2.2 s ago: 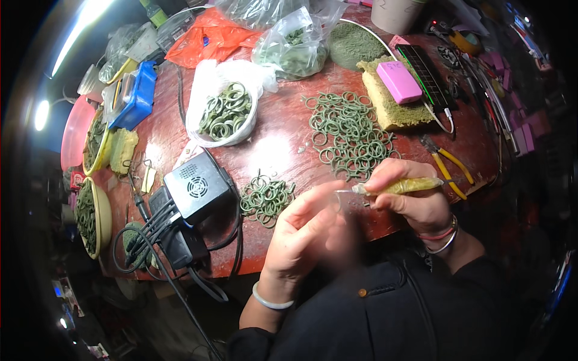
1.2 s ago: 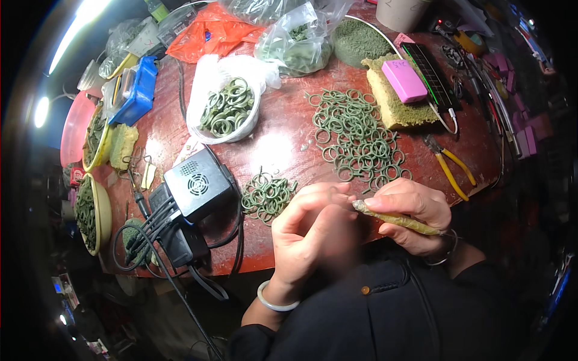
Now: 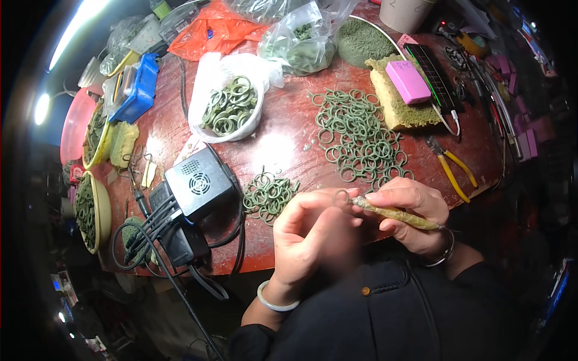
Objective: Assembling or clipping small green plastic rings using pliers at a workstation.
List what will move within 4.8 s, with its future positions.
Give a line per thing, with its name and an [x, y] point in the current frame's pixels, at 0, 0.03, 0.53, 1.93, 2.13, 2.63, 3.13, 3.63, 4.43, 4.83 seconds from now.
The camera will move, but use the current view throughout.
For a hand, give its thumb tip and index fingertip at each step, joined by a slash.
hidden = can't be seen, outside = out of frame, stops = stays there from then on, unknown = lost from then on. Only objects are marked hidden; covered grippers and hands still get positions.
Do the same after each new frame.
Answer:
craft knife with yellowish wrapped handle: [393, 214] [393, 213] [398, 208] [402, 198] [402, 199] [400, 199] [423, 197] [466, 152] [460, 142] [460, 142]
yellow-handled cutting pliers: [447, 162] [447, 162] [447, 162] [447, 162] [447, 162] [447, 162] [447, 162] [447, 162] [443, 163] [430, 158]
left hand: [335, 213]/[338, 202] [335, 212]/[338, 202] [333, 212]/[337, 202] [337, 216]/[344, 206] [336, 215]/[343, 204] [335, 215]/[342, 201] [335, 217]/[338, 205] [327, 210]/[338, 206] stops
right hand: [378, 229]/[372, 201] [378, 230]/[371, 202] [383, 226]/[372, 198] [394, 212]/[378, 189] [389, 216]/[375, 194] [387, 218]/[372, 195] [407, 206]/[396, 182] [475, 153]/[475, 141] [451, 182]/[457, 176] [434, 181]/[429, 174]

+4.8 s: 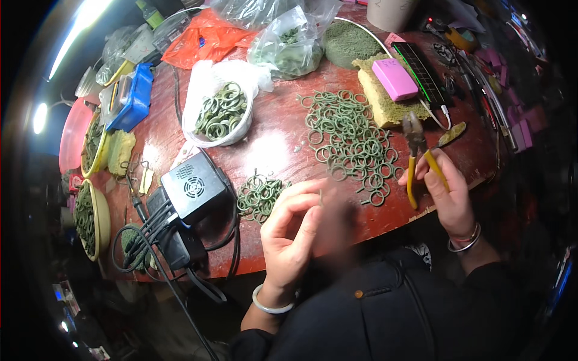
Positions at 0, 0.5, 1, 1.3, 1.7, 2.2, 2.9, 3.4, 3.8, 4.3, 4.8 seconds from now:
yellow-handled cutting pliers: [420, 153] [391, 207] [383, 212] [384, 212] [385, 210] [343, 176] [376, 201] [371, 211] [372, 212] [382, 209] [392, 190]
small green plastic ring: [322, 196] [330, 200] [336, 205] [333, 202] [329, 198] [324, 198] [318, 197] [323, 200] [324, 201] [319, 201] hidden
left hand: [314, 210]/[321, 200] [323, 213]/[324, 204] [326, 216]/[327, 207] unknown
right hand: [425, 177]/[420, 170] [412, 227]/[401, 221] [395, 239]/[406, 230] [396, 240]/[398, 227] [397, 238]/[398, 223] [346, 211]/[347, 188] [384, 231]/[391, 219] [380, 241]/[378, 225] [381, 242]/[380, 226] [388, 237]/[399, 225] [394, 211]/[396, 214]

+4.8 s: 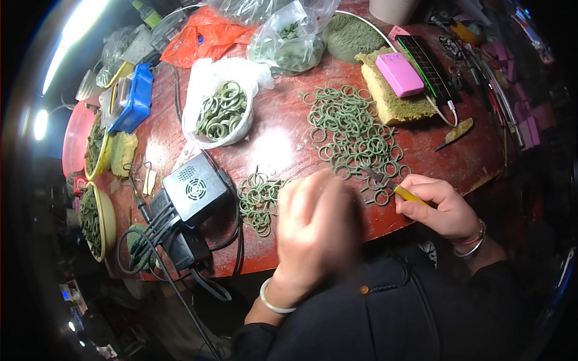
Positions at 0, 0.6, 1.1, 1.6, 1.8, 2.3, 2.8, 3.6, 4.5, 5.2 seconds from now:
yellow-handled cutting pliers: [397, 189] [400, 197] [390, 210] [391, 210] [400, 204] [355, 177] [354, 186] [391, 208] [387, 211] [397, 205]
small green plastic ring: hidden [342, 194] [345, 202] [345, 204] [344, 202] hidden hidden [336, 203] [339, 203] [302, 205]
left hand: [331, 199]/[332, 182] [340, 207]/[341, 194] [335, 209]/[339, 196] [337, 212]/[341, 201] [339, 216]/[339, 206] [339, 210]/[334, 205] [340, 222]/[340, 209] [329, 217]/[330, 201] [331, 216]/[333, 204] [290, 212]/[282, 199]
right hand: [400, 210]/[401, 213] [403, 219]/[408, 217] [398, 236]/[401, 224] [398, 235]/[401, 224] [401, 230]/[404, 221] [359, 206]/[354, 185] [363, 212]/[361, 194] [399, 235]/[399, 220] [397, 238]/[398, 223] [402, 230]/[407, 221]

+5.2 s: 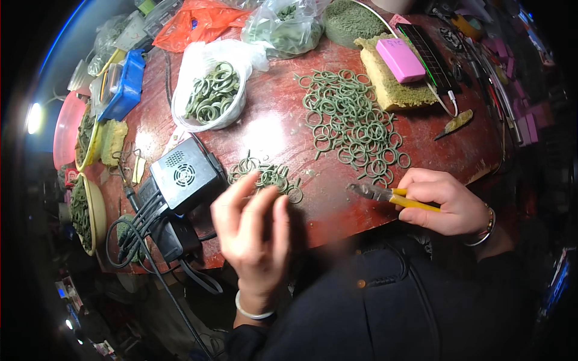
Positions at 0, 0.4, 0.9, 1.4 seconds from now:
yellow-handled cutting pliers: [395, 196] [397, 186] [397, 186] [399, 181]
left hand: [282, 202]/[273, 188] [326, 185]/[327, 162] [332, 197]/[337, 189] [331, 198]/[334, 187]
right hand: [400, 222]/[405, 212] [400, 209]/[405, 207] [400, 208]/[404, 207] [401, 204]/[406, 204]

